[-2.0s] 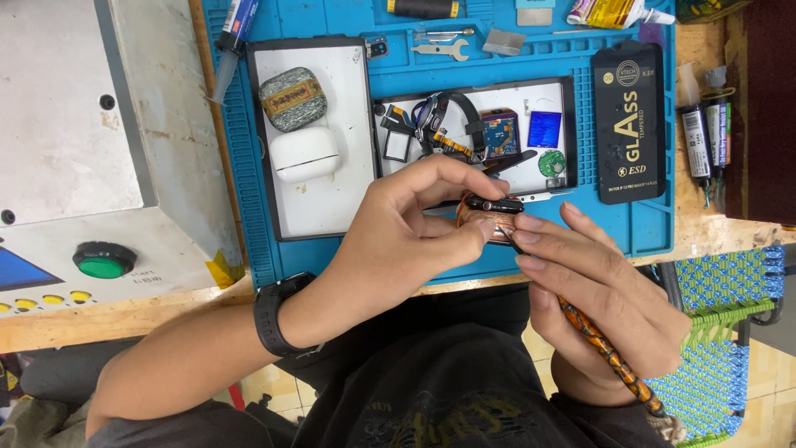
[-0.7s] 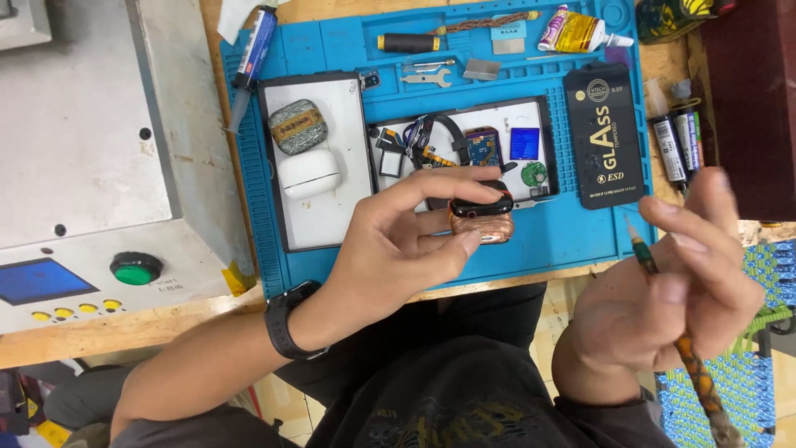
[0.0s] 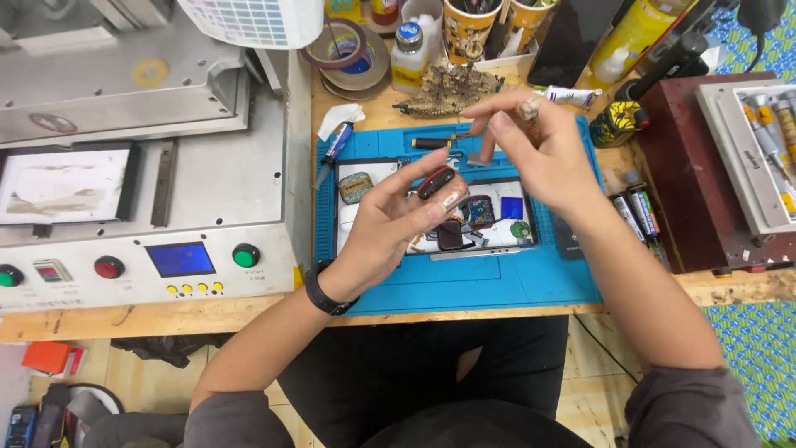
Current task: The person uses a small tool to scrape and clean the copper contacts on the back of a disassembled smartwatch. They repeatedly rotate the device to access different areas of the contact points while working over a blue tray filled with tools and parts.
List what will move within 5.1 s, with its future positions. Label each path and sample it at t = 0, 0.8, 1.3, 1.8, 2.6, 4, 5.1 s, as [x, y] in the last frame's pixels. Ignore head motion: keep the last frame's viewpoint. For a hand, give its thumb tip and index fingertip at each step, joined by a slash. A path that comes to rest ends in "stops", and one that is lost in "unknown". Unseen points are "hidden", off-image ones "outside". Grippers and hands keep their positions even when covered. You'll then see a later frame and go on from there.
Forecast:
scraper knife with orange patterned handle: [522, 121] [537, 192] [516, 192] [519, 204] [512, 204] [519, 203] [510, 209]
left hand: [442, 207]/[441, 153] [462, 207]/[451, 147] [450, 198]/[448, 154] [445, 195]/[446, 153] [447, 198]/[443, 162] [450, 194]/[441, 169] [447, 191]/[442, 161]
right hand: [494, 117]/[469, 111] [468, 196]/[469, 151] [461, 199]/[460, 168] [462, 205]/[466, 172] [464, 195]/[469, 186] [467, 187]/[469, 178] [464, 185]/[459, 179]

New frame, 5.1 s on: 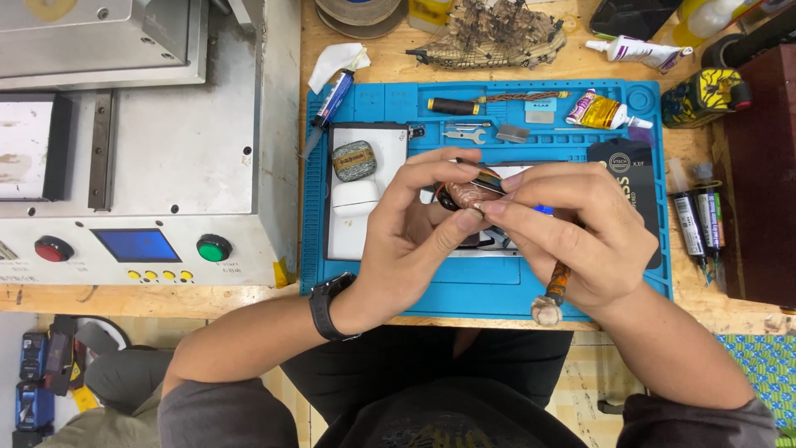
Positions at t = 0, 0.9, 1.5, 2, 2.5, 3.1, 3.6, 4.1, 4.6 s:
scraper knife with orange patterned handle: [562, 259] [556, 261] [556, 265] [556, 272] [552, 276] [553, 282] [548, 291] [549, 290] [560, 269]
left hand: [473, 216]/[470, 174] [473, 218]/[468, 178] [471, 220]/[470, 178] [474, 225]/[471, 182] [473, 225]/[470, 183] [471, 225]/[472, 187] [469, 228]/[470, 196] [465, 227]/[465, 191] [465, 224]/[460, 191]
right hand: [498, 210]/[492, 204] [496, 214]/[489, 207] [502, 214]/[490, 209] [500, 226]/[494, 213] [499, 227]/[495, 211] [501, 234]/[496, 213] [491, 238]/[493, 228] [492, 238]/[496, 227] [493, 226]/[499, 216]

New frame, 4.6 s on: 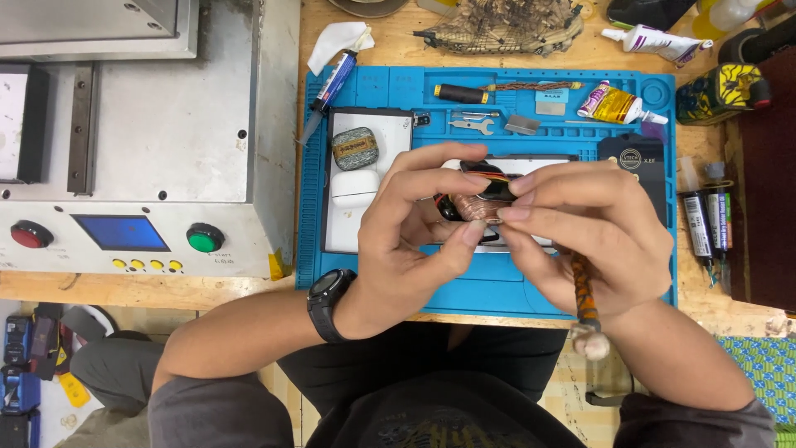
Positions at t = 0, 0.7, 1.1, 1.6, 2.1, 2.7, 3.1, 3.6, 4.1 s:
smartwatch with copper-colored backing: [476, 197] [484, 198] [484, 200] [481, 194] [496, 187] [523, 235] [536, 266] [533, 278] [531, 275]
scraper knife with orange patterned handle: [580, 274] [576, 259] [577, 254] [578, 248] outside [712, 244] [706, 238] [649, 415] [628, 411]
left hand: [477, 223]/[474, 187] [482, 226]/[479, 191] [484, 230]/[479, 197] [486, 220]/[480, 187] [487, 190]/[489, 161] [517, 250]/[535, 208] [525, 280]/[549, 240] [521, 297]/[544, 251] [522, 297]/[547, 251]
right hand: [506, 225]/[515, 215] [507, 222]/[521, 213] [505, 223]/[520, 218] [502, 213]/[520, 209] outside [670, 204]/[658, 204] [668, 201]/[657, 200] [616, 411]/[596, 354] [578, 402]/[565, 345]

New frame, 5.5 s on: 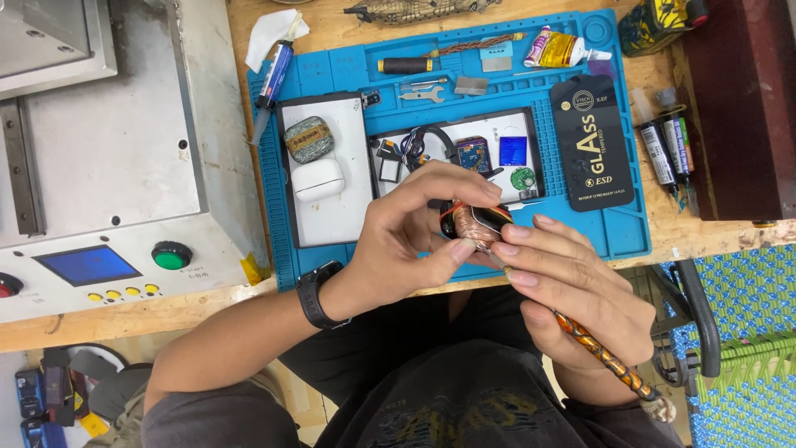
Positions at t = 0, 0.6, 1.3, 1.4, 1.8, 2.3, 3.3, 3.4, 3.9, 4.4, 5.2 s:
smartwatch with copper-colored backing: [476, 224] [477, 220] [476, 219] [476, 219] [473, 219] [477, 217] [459, 210] [459, 209] stops
scraper knife with orange patterned handle: [580, 333] [585, 328] [588, 319] [587, 319] [573, 332] [567, 332] [554, 316] [553, 316] [552, 310] [543, 308] [544, 314]
left hand: [475, 239]/[487, 199] [471, 241]/[491, 192] [470, 236]/[492, 192] [469, 235]/[491, 191] [474, 239]/[487, 195] [477, 239]/[490, 189] [459, 223]/[471, 185] [458, 224]/[471, 184] [456, 221]/[466, 184] [455, 219]/[462, 182] [459, 227]/[468, 183]
right hand: [527, 308]/[512, 281] [532, 299]/[514, 273] [547, 306]/[524, 270] [541, 300]/[521, 269] [524, 306]/[508, 278] [521, 312]/[511, 283] [524, 306]/[514, 272] [526, 304]/[518, 271] [529, 309]/[517, 271] [517, 303]/[510, 269] [513, 298]/[504, 269]

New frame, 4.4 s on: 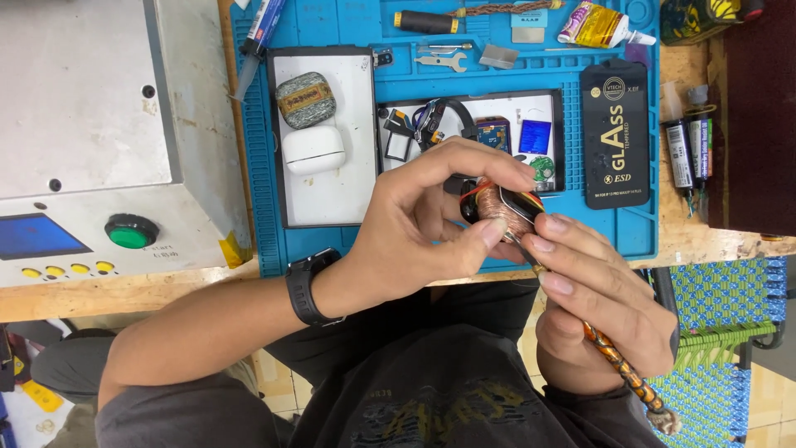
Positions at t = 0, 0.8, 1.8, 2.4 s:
scraper knife with orange patterned handle: [592, 333] [592, 340] [595, 335] [601, 318]
right hand: [562, 325]/[552, 283] [557, 318]/[545, 282] [561, 313]/[549, 276] [564, 297]/[548, 260]

